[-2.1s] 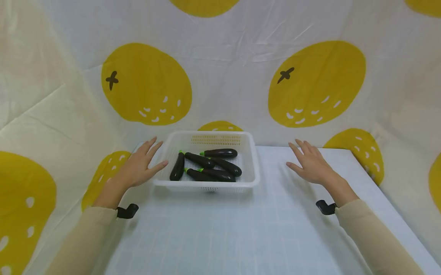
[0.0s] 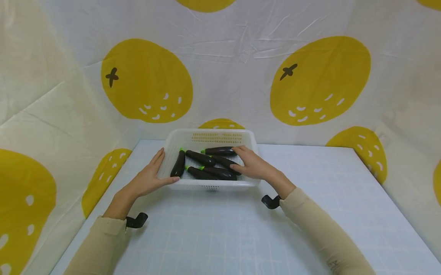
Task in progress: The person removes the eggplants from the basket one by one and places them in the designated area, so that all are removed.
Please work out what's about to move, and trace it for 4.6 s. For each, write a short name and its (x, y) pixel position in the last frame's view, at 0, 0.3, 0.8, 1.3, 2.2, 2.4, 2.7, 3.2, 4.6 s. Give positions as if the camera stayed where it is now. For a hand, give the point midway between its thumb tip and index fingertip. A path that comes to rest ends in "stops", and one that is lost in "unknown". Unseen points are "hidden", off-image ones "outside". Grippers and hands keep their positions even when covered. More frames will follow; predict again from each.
dark purple eggplant: (227, 163) (227, 163) (227, 163) (224, 162) (224, 159) (225, 159) (229, 153) (242, 146) (276, 154)
right hand: (231, 158) (226, 159) (226, 164) (229, 169) (230, 167) (231, 167) (234, 163) (245, 156) (278, 161)

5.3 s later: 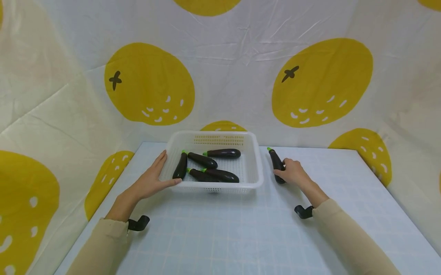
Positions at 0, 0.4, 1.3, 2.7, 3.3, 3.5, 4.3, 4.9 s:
right hand: (279, 170) (278, 170) (279, 170) (260, 164) (244, 165) (238, 166) (224, 169) (224, 178)

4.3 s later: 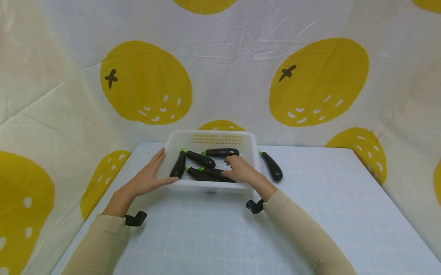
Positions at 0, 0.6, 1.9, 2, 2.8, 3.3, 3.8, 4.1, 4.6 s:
dark purple eggplant: (218, 174) (217, 174) (219, 165) (220, 164) (234, 156) (251, 152) (261, 153) (265, 155) (279, 157)
right hand: (222, 168) (222, 178) (223, 168) (225, 167) (239, 162) (257, 160) (267, 160) (271, 164) (283, 164)

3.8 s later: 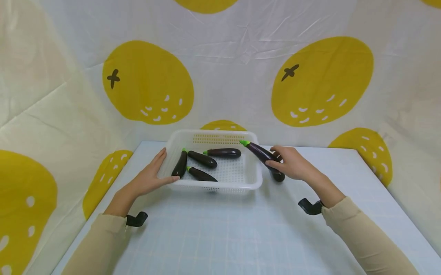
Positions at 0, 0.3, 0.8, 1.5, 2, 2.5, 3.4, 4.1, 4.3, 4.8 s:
dark purple eggplant: (263, 154) (267, 155) (280, 157) (290, 159) (289, 162) stops
right hand: (268, 160) (273, 164) (285, 165) (295, 164) (296, 167) (297, 167) (291, 162) (267, 162) (261, 162) (251, 161)

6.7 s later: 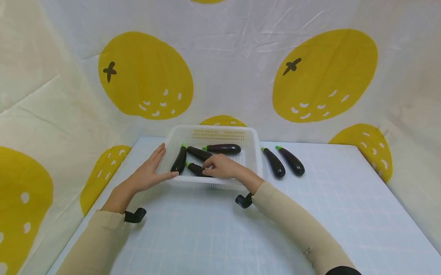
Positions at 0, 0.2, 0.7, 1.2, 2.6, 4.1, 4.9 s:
dark purple eggplant: (198, 170) (198, 170) (200, 170) (201, 169) (201, 170) (232, 160) (255, 159)
right hand: (201, 172) (200, 172) (201, 172) (206, 171) (205, 173) (232, 160) (256, 160)

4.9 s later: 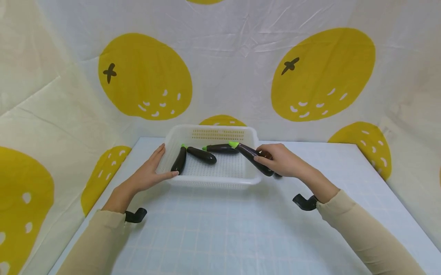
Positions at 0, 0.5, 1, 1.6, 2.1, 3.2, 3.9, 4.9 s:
dark purple eggplant: (254, 157) (267, 157) (287, 154) (304, 155) (306, 156) stops
right hand: (255, 159) (272, 161) (290, 157) (308, 154) (310, 157) (315, 158) (306, 155) (256, 155)

